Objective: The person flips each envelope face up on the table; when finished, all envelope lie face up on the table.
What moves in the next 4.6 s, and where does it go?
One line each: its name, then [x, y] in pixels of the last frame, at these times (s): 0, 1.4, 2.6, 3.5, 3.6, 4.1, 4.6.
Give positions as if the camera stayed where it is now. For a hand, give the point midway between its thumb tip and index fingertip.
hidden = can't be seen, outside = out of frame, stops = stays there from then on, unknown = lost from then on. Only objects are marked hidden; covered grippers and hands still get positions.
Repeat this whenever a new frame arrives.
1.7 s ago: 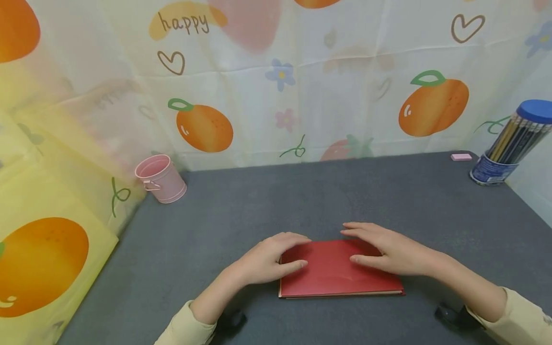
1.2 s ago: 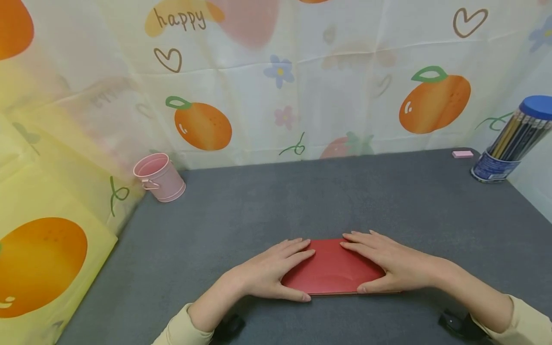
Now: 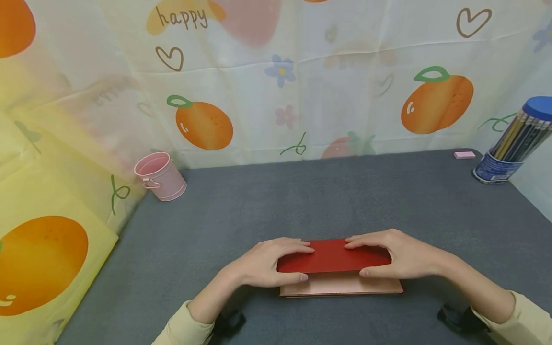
red envelope: [336, 256] [331, 218] [270, 190] [234, 191] [233, 190] [228, 192] [228, 194]
left hand: [306, 263] [280, 228] [224, 199] [192, 200] [191, 200] [186, 201] [192, 202]
right hand: [346, 258] [362, 224] [302, 191] [264, 189] [263, 189] [257, 190] [258, 190]

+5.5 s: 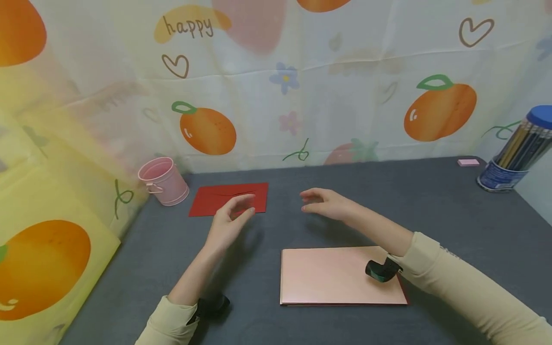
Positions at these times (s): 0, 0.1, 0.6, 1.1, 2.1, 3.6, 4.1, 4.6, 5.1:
pink envelope: [341, 275] [341, 275] [341, 275] [341, 275] [339, 273] [339, 251] [339, 247] [338, 244] [331, 221]
left hand: [250, 203] [260, 208] [299, 254] [306, 279] [305, 281] [293, 252] [286, 252] [283, 254] [277, 226]
right hand: [296, 201] [302, 209] [328, 253] [343, 277] [347, 277] [361, 244] [369, 242] [377, 251] [363, 226]

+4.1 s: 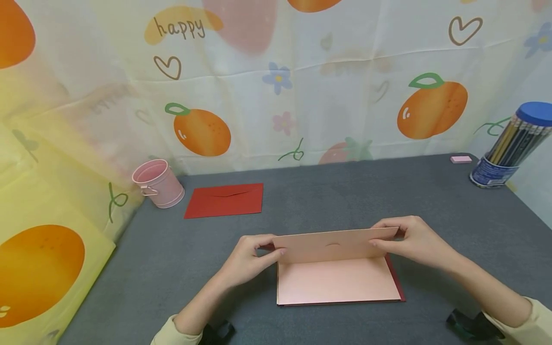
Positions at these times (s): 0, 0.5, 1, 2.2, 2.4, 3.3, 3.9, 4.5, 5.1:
pink envelope: [334, 245] [333, 243] [326, 220] [307, 193] stops
left hand: [281, 252] [279, 254] [272, 226] [263, 196] [265, 197] [271, 200] [294, 228] [300, 284] [299, 286]
right hand: [363, 240] [372, 249] [358, 225] [338, 189] [337, 189] [338, 188] [341, 216] [348, 272] [349, 274]

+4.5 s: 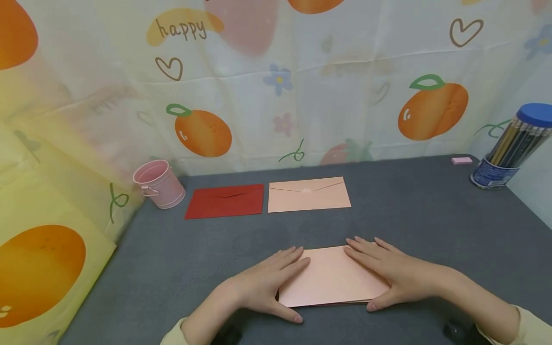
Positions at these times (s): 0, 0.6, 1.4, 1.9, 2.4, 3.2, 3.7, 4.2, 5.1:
pink envelope: [335, 275] [335, 275] [335, 255] [334, 252] [333, 246] [341, 224] [365, 203] [393, 192] [398, 191]
left hand: [301, 285] [299, 286] [293, 265] [286, 252] [278, 258] [288, 232] [311, 205] [346, 198] [356, 193]
right hand: [349, 272] [350, 275] [357, 256] [363, 243] [369, 247] [380, 230] [401, 206] [425, 193] [432, 189]

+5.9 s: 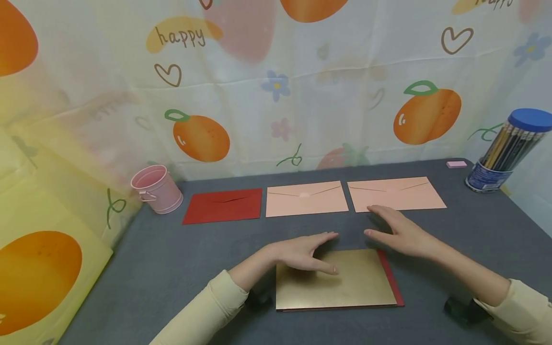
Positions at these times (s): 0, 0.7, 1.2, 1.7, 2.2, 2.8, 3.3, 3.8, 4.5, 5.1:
gold envelope: [334, 279] [332, 280] [332, 280] [331, 272] [329, 257] [326, 253] [324, 254] [300, 250] [231, 254] [211, 255]
left hand: [332, 249] [310, 288] [309, 287] [305, 280] [291, 264] [284, 249] [275, 250] [249, 238] [188, 232] [170, 239]
right hand: [361, 219] [341, 279] [342, 280] [346, 274] [354, 259] [355, 248] [354, 250] [328, 239] [264, 238] [246, 236]

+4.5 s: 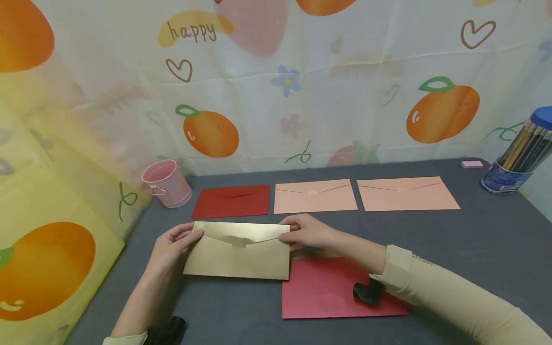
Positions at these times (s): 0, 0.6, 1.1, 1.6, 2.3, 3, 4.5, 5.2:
gold envelope: [239, 250] [219, 251] stops
left hand: [197, 227] [179, 233] [183, 233] [222, 230] [298, 285] [301, 289] [293, 293] [287, 278]
right hand: [272, 235] [254, 232] [258, 229] [271, 227] [321, 264] [355, 287] [367, 291] [372, 276]

